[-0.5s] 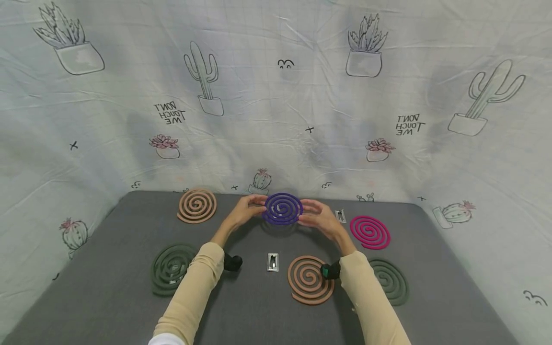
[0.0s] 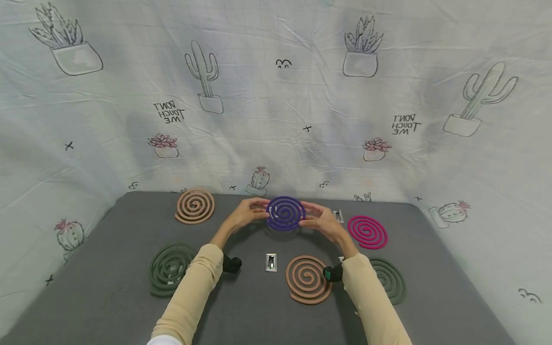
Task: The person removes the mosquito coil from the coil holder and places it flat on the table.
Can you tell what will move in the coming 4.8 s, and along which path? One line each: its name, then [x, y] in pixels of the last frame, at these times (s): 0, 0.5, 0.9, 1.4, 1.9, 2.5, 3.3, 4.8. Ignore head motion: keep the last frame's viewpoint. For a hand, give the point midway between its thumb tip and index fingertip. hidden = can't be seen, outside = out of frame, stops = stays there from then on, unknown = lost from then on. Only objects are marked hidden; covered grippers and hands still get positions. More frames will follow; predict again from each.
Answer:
purple spiral mosquito coil: [285, 213] [288, 214] [290, 216] [290, 231] [299, 232] [301, 234] [304, 236] [302, 240]
left hand: [266, 209] [268, 214] [270, 215] [270, 227] [282, 229] [283, 231] [286, 233] [283, 238]
right hand: [298, 214] [301, 216] [303, 218] [305, 234] [315, 236] [317, 239] [319, 241] [318, 245]

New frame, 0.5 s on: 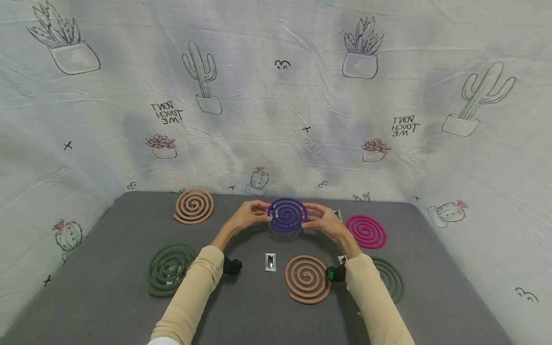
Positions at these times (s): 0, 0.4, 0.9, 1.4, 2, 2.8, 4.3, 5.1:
purple spiral mosquito coil: [287, 215] [289, 216] [289, 232] [298, 233] [300, 235] [303, 237] stops
left hand: [267, 215] [269, 215] [269, 228] [281, 230] [282, 232] [285, 234] stops
right hand: [300, 217] [302, 219] [304, 235] [314, 237] [316, 240] [318, 242] stops

